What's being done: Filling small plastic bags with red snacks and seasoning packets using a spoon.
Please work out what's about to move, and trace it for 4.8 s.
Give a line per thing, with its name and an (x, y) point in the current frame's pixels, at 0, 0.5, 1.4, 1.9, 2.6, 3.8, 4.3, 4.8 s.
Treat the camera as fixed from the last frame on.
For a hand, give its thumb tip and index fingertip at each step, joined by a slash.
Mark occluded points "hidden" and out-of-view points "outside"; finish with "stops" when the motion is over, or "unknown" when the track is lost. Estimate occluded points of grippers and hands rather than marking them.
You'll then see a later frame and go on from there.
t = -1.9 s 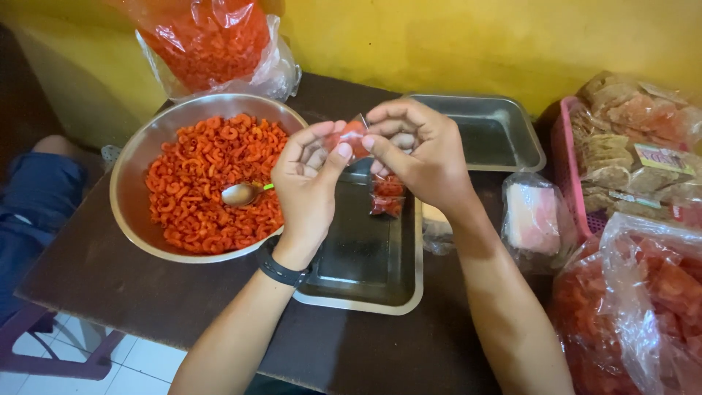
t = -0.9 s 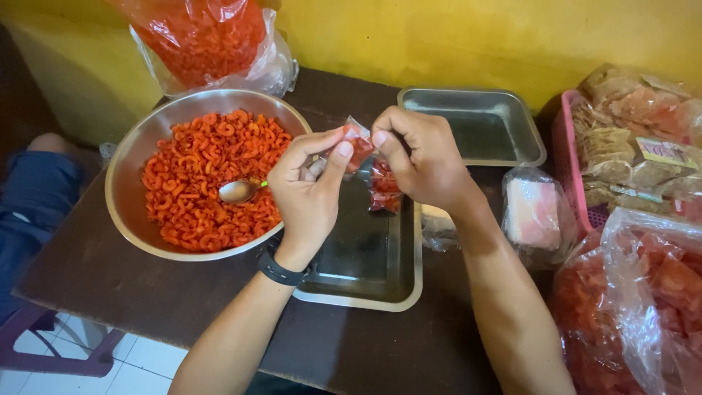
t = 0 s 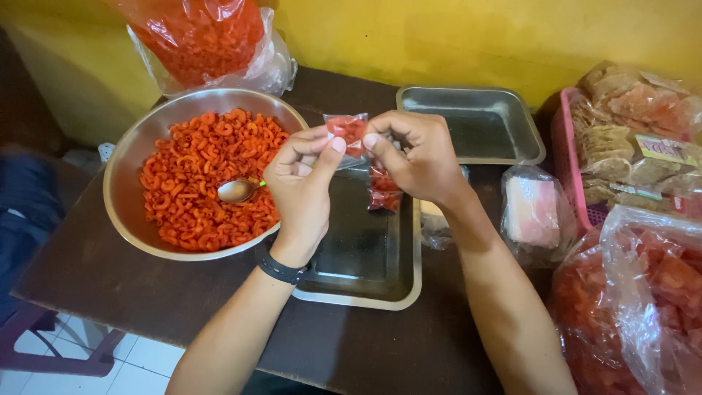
small plastic packet of red snacks: (347, 135) (337, 129) (437, 97) (366, 143) (349, 134) (373, 151) (369, 149) (367, 165)
left hand: (340, 139)/(331, 137) (329, 138)/(323, 135) (454, 280)/(465, 257) (365, 165)/(354, 141) (348, 148)/(335, 128) (328, 150)/(357, 134) (358, 158)/(351, 146) (338, 153)/(344, 157)
right hand: (367, 134)/(362, 145) (358, 146)/(364, 167) (461, 89)/(437, 87) (363, 146)/(356, 138) (371, 152)/(376, 152) (378, 154)/(372, 141) (390, 131)/(389, 143) (393, 137)/(391, 160)

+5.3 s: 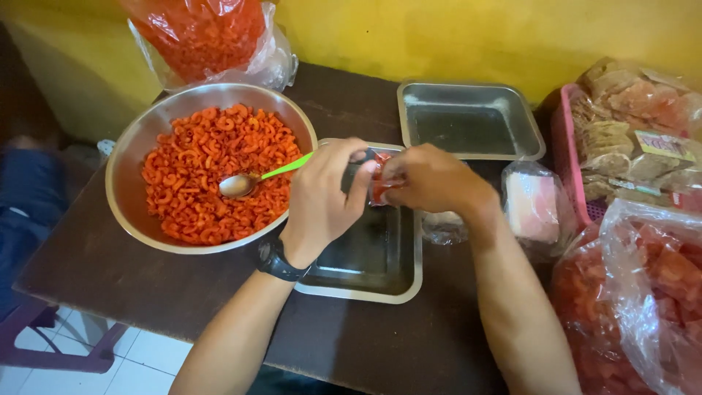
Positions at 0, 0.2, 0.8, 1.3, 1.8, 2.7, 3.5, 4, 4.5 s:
small plastic packet of red snacks: (380, 181) (384, 192) (380, 199) (380, 199) (381, 199) (389, 205) stops
left hand: (375, 163)/(369, 148) (386, 178)/(383, 169) (369, 204)/(370, 187) (370, 219)/(371, 187) (377, 218)/(374, 167) (391, 195)/(386, 142) (430, 244)/(422, 233) (447, 211)/(442, 212) (451, 197)/(445, 207)
right hand: (384, 198)/(388, 193) (380, 206)/(394, 190) (388, 209)/(397, 185) (386, 204)/(396, 177) (380, 203)/(399, 180) (397, 141)/(401, 152) (456, 162)/(455, 157) (456, 184)/(462, 182) (460, 186)/(462, 188)

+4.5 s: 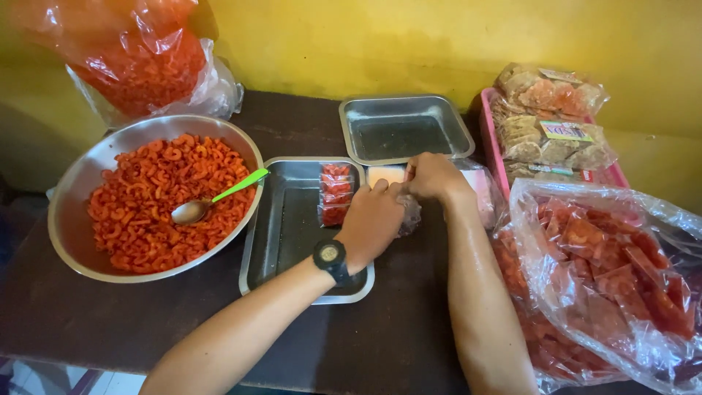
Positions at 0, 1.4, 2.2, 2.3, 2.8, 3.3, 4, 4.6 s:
small clear plastic bag: hidden (303, 170) (315, 162) (313, 163) (313, 158) (318, 157) (320, 161) (309, 173)
left hand: (395, 199)/(392, 210) (304, 178)/(301, 174) (325, 154)/(302, 181) (315, 158)/(299, 181) (319, 161)/(283, 120) (310, 156)/(302, 133) (336, 170)/(328, 148) (329, 172)/(323, 156)
right hand: (405, 189)/(408, 190) (302, 169)/(304, 175) (325, 159)/(318, 153) (317, 160)/(309, 156) (338, 139)/(329, 133) (341, 143)/(337, 149) (330, 165)/(340, 166) (321, 169)/(330, 172)

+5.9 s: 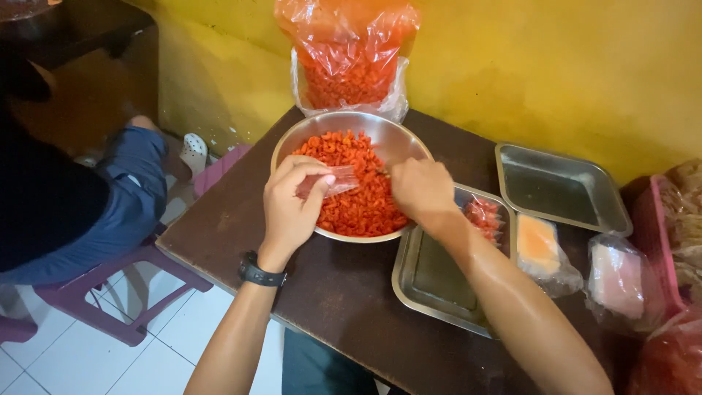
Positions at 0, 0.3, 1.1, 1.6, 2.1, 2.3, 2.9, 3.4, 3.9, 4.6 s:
small clear plastic bag: (332, 181) (303, 163) (351, 192) (340, 182) (325, 184) (365, 218) (374, 218) (373, 200) (374, 188) (385, 196)
metal spoon with green handle: (386, 173) (405, 152) (389, 171) (397, 172) (406, 174) (394, 196) (405, 189) (415, 185) (452, 186) (461, 193)
left hand: (331, 178)/(331, 174) (299, 159)/(298, 157) (357, 187)/(355, 187) (338, 180)/(339, 179) (318, 181)/(317, 181) (363, 210)/(360, 209) (370, 210)/(372, 212) (373, 192)/(369, 191) (371, 182)/(366, 184) (379, 190)/(377, 195)
right hand: (398, 174)/(405, 186) (396, 154)/(418, 160) (405, 177)/(406, 188) (413, 171)/(415, 184) (426, 180)/(426, 194) (407, 193)/(413, 199) (419, 192)/(427, 198) (443, 184)/(443, 195) (477, 189)/(472, 198) (476, 194)/(473, 206)

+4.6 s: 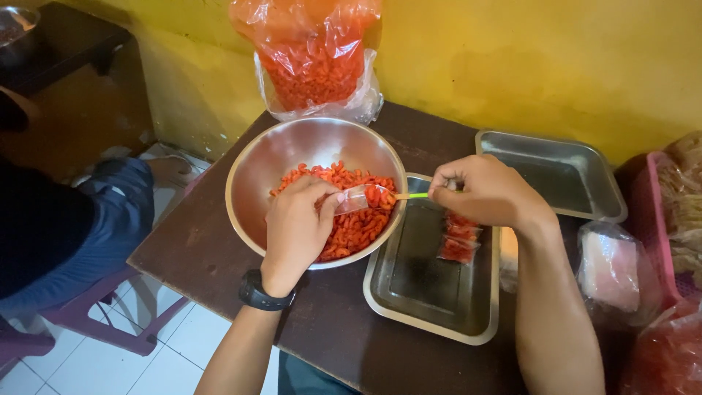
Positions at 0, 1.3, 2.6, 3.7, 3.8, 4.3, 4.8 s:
small clear plastic bag: (348, 201) (341, 203) (382, 175) (452, 197) (448, 180) (459, 181) (466, 179)
metal spoon with green handle: (409, 196) (368, 194) (392, 185) stops
left hand: (340, 195)/(340, 200) (354, 231)/(340, 170) (376, 188)/(374, 136) (451, 184)/(436, 157) (455, 191)/(440, 159) (448, 191)/(447, 177) (455, 200)/(458, 193)
right hand: (438, 193)/(437, 205) (398, 184)/(410, 200) (409, 177)/(401, 180) (457, 172)/(452, 171) (463, 166)/(457, 164) (468, 181)/(463, 173) (480, 177)/(473, 168)

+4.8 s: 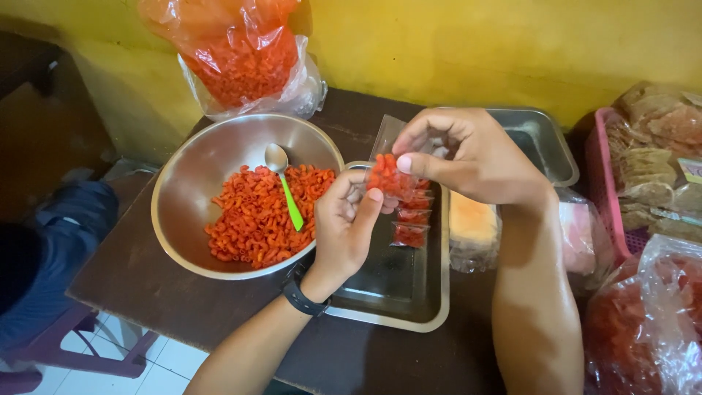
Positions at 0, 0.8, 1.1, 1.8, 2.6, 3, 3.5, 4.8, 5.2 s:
left hand: (379, 188)/(387, 180) (379, 191)/(387, 188) (384, 193)/(389, 190) (388, 200)/(398, 191) (395, 202)/(392, 187) (395, 197)/(394, 180) (397, 198)/(391, 184) (370, 191)/(383, 176) (368, 189)/(383, 176)
right hand: (402, 160)/(394, 152) (398, 166)/(390, 160) (393, 173)/(384, 166) (396, 164)/(386, 158) (403, 178)/(386, 164) (402, 181)/(379, 155) (395, 175)/(375, 138) stops

